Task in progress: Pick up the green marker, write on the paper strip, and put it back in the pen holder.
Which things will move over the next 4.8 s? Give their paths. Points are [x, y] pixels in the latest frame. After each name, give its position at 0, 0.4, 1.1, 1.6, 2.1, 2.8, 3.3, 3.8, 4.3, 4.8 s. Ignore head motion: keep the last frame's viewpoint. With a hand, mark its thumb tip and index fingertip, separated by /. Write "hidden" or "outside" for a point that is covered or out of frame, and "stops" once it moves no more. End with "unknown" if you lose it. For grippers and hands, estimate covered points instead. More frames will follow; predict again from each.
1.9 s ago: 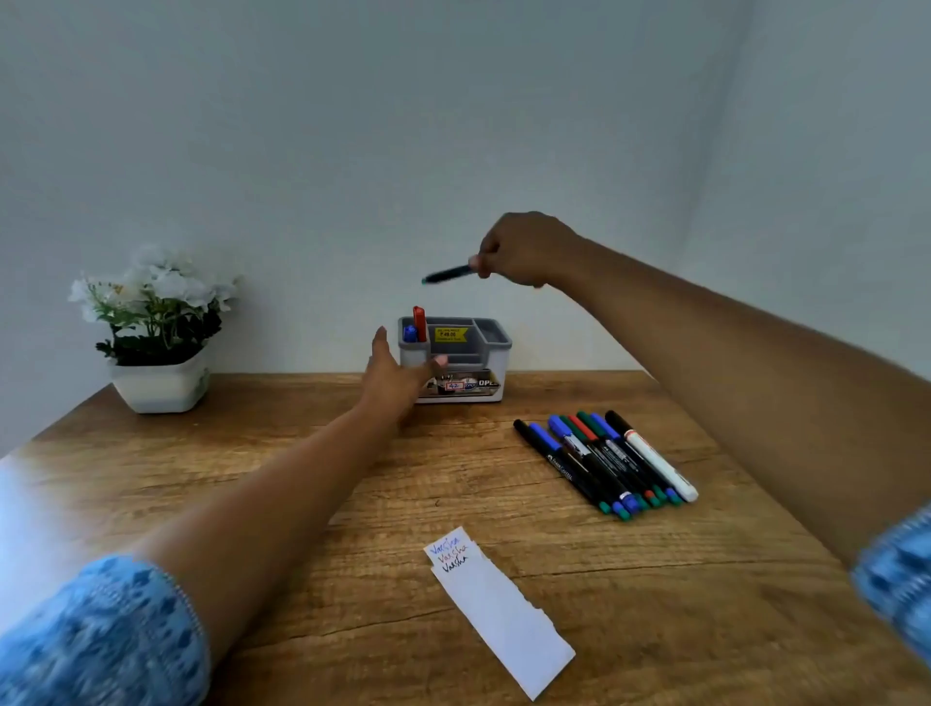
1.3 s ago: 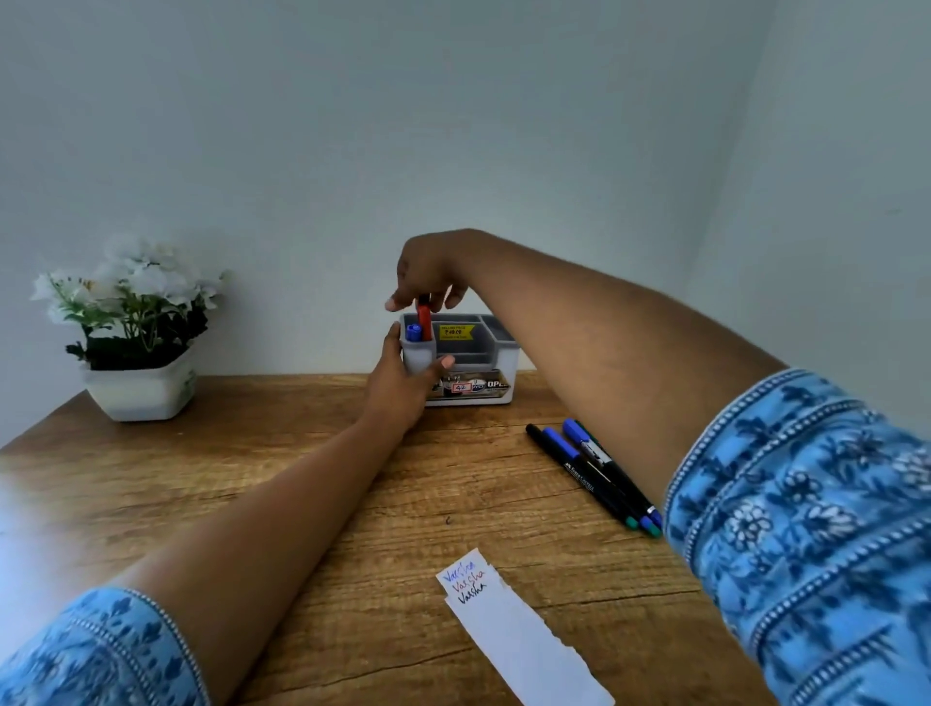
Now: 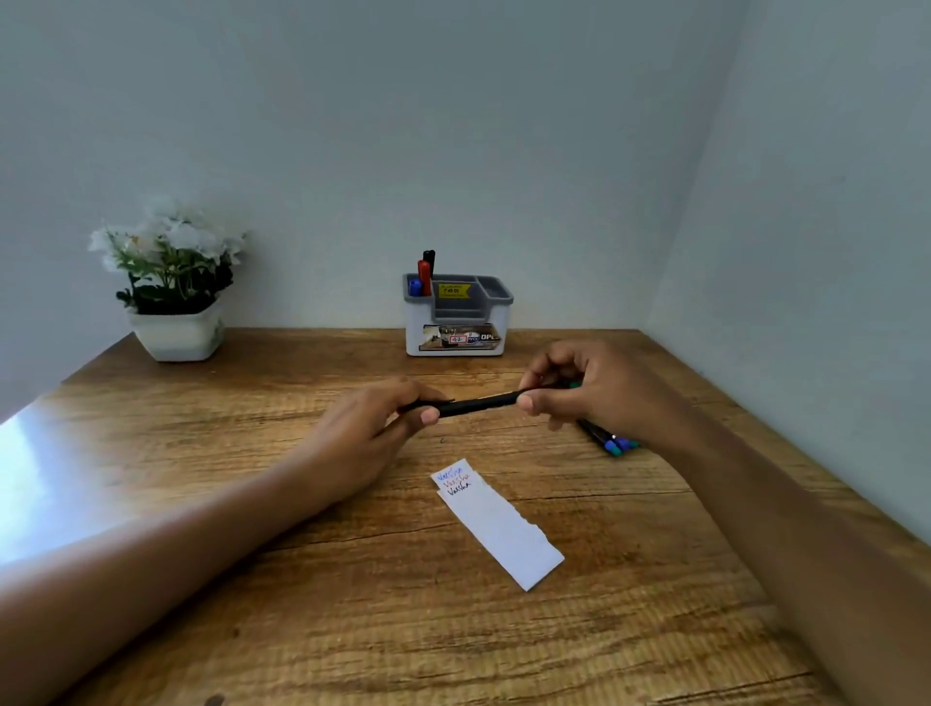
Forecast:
black marker with green end: [502, 399] [500, 369] [516, 360] [565, 363] [548, 436] [532, 436] [533, 432] [537, 429] stops
black marker cap: [433, 409] [428, 395] [448, 392] [452, 473] [452, 545] stops
left hand: [439, 408]/[457, 394] [459, 394]/[461, 404] [454, 393]/[460, 400] [453, 479]/[471, 458] [433, 531]/[459, 520] [434, 536]/[461, 519] [436, 535]/[463, 521] [434, 537]/[461, 520] [432, 540]/[455, 528] [440, 535]/[467, 521]
right hand: [515, 403]/[519, 394] [485, 367]/[481, 367] [519, 332]/[516, 348] [544, 351]/[522, 356] [480, 459]/[476, 456] [474, 474]/[472, 473] [475, 469]/[476, 471] [477, 461]/[478, 467] [475, 459]/[478, 464] [478, 452]/[483, 460]

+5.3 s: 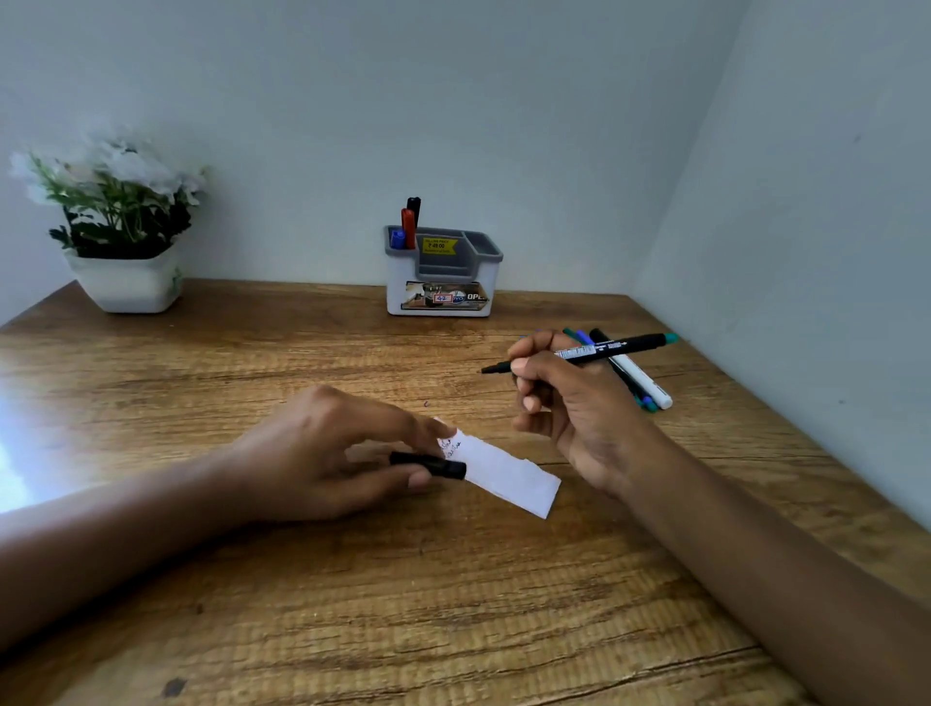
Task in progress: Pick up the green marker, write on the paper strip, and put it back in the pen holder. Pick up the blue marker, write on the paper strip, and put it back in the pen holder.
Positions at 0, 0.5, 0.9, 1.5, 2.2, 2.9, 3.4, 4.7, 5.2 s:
black marker with green end: [582, 354] [550, 351] [519, 358] [595, 183] [414, 192] [392, 229] stops
black marker cap: [431, 464] [418, 382] [437, 371] [534, 254] hidden hidden hidden hidden hidden
thin blue marker with black barrel: [565, 379] [565, 379] [565, 379] [565, 379] [565, 379] [565, 379] [555, 381] [527, 324] [511, 329]
slim blue marker cap: [532, 350] [532, 350] [532, 350] [532, 350] [532, 350] [532, 350] [524, 351] [473, 354] [452, 369]
left hand: [425, 469]/[447, 447] [416, 395]/[421, 381] [421, 376]/[437, 369] [419, 276]/[383, 228] [427, 263]/[386, 226] [421, 298]/[378, 261] [402, 396]/[419, 368] [471, 359]/[476, 368] [461, 361]/[479, 391]
right hand: [507, 368]/[506, 357] [498, 354]/[486, 358] [467, 362]/[467, 365] [557, 188]/[550, 205] [405, 186]/[413, 181] [476, 241]/[485, 243] [551, 390]/[567, 386] [501, 315]/[488, 329] [497, 307]/[486, 331]

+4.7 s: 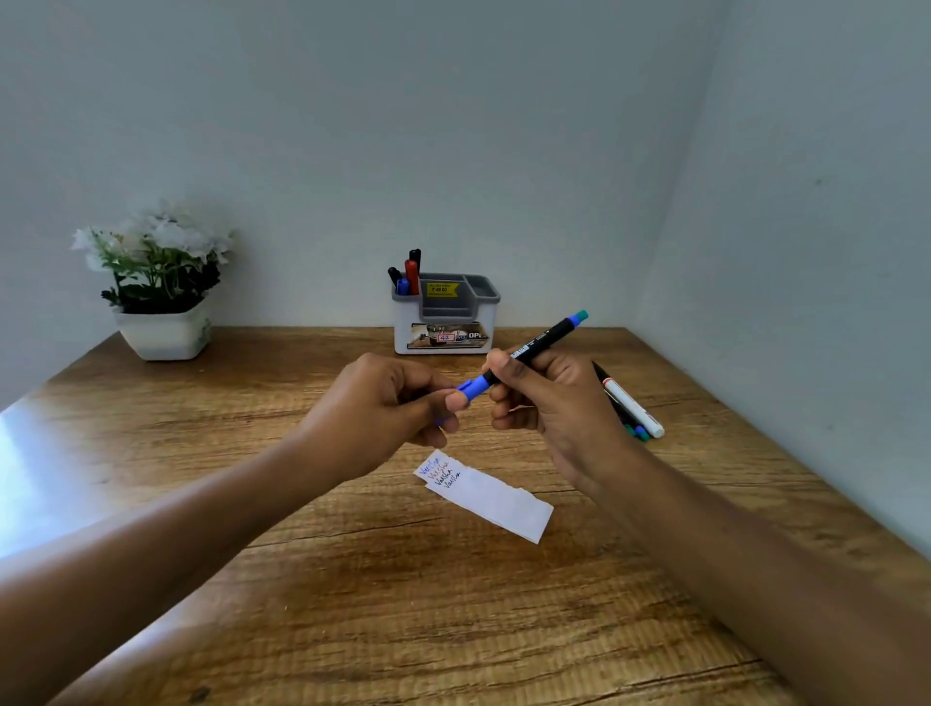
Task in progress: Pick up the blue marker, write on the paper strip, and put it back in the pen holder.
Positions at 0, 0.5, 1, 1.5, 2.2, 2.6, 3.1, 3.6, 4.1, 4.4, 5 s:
thin blue marker with black barrel: [514, 362] [497, 368] [557, 342] [527, 422] [520, 427] [515, 427] [519, 423] [521, 420] stops
slim blue marker cap: [468, 390] [448, 405] [433, 414] [436, 530] stops
left hand: [464, 396]/[469, 403] [452, 398]/[470, 424] [440, 411]/[441, 422] [422, 524]/[450, 509] [421, 521]/[441, 512] [421, 519]/[444, 510] stops
right hand: [490, 355]/[478, 368] [485, 349]/[476, 370] [528, 337]/[528, 349] [473, 462]/[468, 453] [471, 469]/[468, 466] [468, 470]/[465, 469] [470, 465]/[469, 468] [470, 456]/[474, 461] stops

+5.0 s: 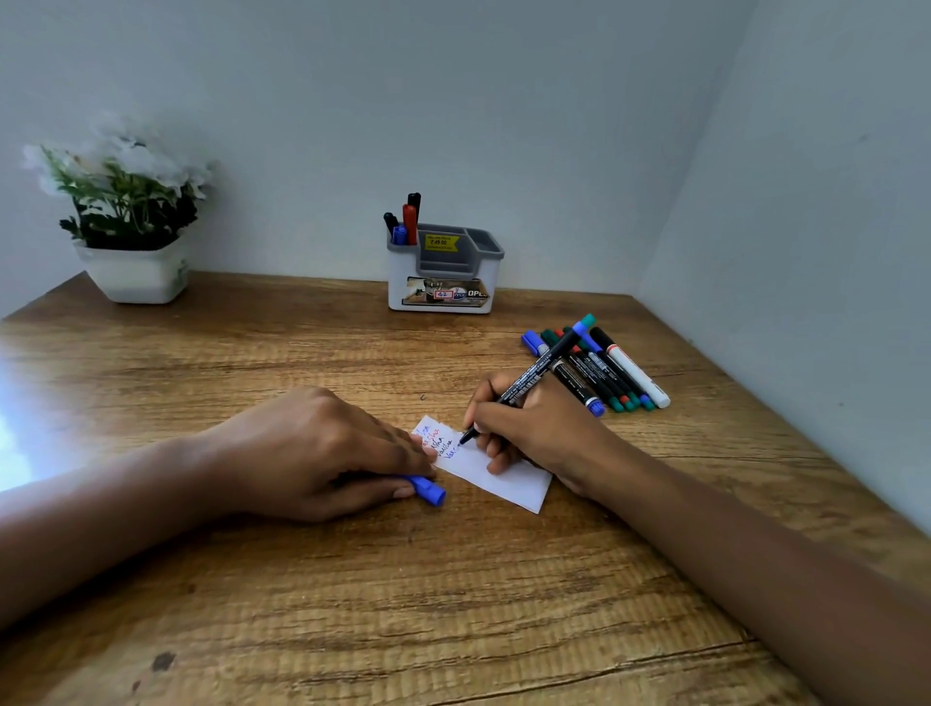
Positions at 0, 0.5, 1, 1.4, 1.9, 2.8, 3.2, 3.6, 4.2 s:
thin blue marker with black barrel: [528, 378] [533, 375] [530, 386] [530, 385] [531, 382] [544, 353] [513, 364] [527, 326] [464, 135]
slim blue marker cap: [426, 489] [426, 490] [426, 490] [425, 491] [426, 491] [413, 397] [431, 393] [449, 358] hidden
left hand: [413, 484]/[440, 469] [413, 484]/[440, 469] [413, 484]/[441, 471] [413, 485]/[441, 472] [413, 484]/[441, 471] [406, 403]/[423, 389] [428, 396]/[437, 398] [443, 378]/[456, 366] [430, 259]/[389, 236]
right hand: [465, 415]/[464, 422] [472, 408]/[472, 420] [465, 423]/[461, 427] [465, 418]/[462, 429] [462, 418]/[460, 429] [489, 363]/[465, 367] [451, 378]/[462, 379] [462, 349]/[463, 347] [465, 131]/[467, 139]

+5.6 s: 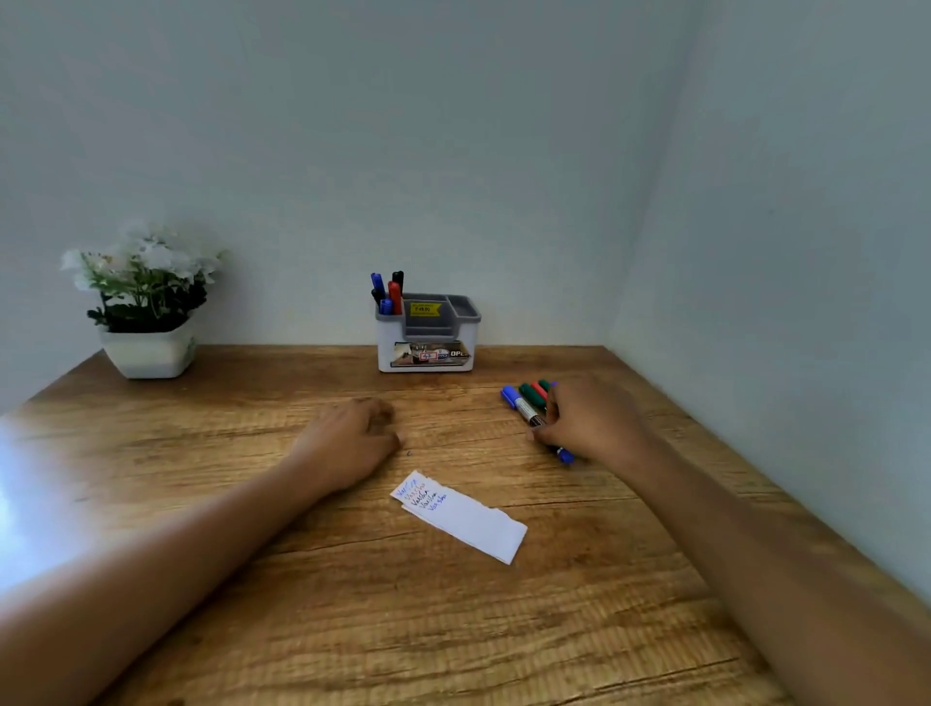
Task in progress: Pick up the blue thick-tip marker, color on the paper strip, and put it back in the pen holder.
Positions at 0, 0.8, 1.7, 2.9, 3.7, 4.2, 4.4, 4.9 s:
thick blue marker: [537, 424] [483, 384] [585, 347] [496, 453] [492, 455] [495, 450] stops
wide blue marker cap with clip: [512, 397] [420, 404] [429, 414] [409, 552] stops
left hand: [407, 430]/[394, 403] [438, 414]/[442, 394] [438, 420]/[440, 401] [405, 557]/[430, 534] stops
right hand: [530, 428]/[549, 417] [501, 388]/[494, 369] [565, 338]/[553, 355] [448, 490]/[449, 486] [449, 490]/[449, 489] [451, 483]/[452, 483] stops

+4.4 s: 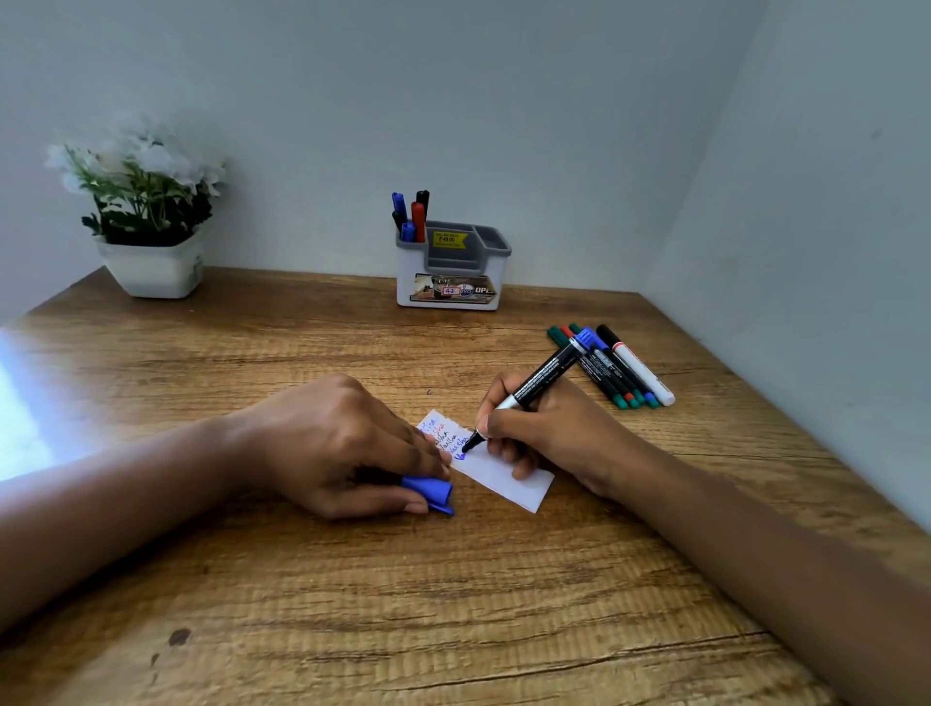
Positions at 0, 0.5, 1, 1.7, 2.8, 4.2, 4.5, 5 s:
thick blue marker: [529, 390] [532, 389] [534, 387] [540, 382] [519, 362] [485, 170] [464, 196] [451, 220]
wide blue marker cap with clip: [429, 493] [428, 493] [428, 493] [428, 490] [436, 382] hidden [493, 165] [463, 196]
left hand: [427, 500]/[447, 474] [426, 500]/[447, 474] [426, 500]/[447, 473] [428, 500]/[448, 474] [444, 396]/[452, 367] [446, 261]/[391, 224] stops
right hand: [477, 424]/[476, 422] [478, 421]/[478, 419] [480, 415]/[480, 417] [483, 411]/[495, 415] [487, 366]/[481, 361] [496, 162]/[501, 178] [493, 166]/[479, 169] [468, 194]/[450, 201]

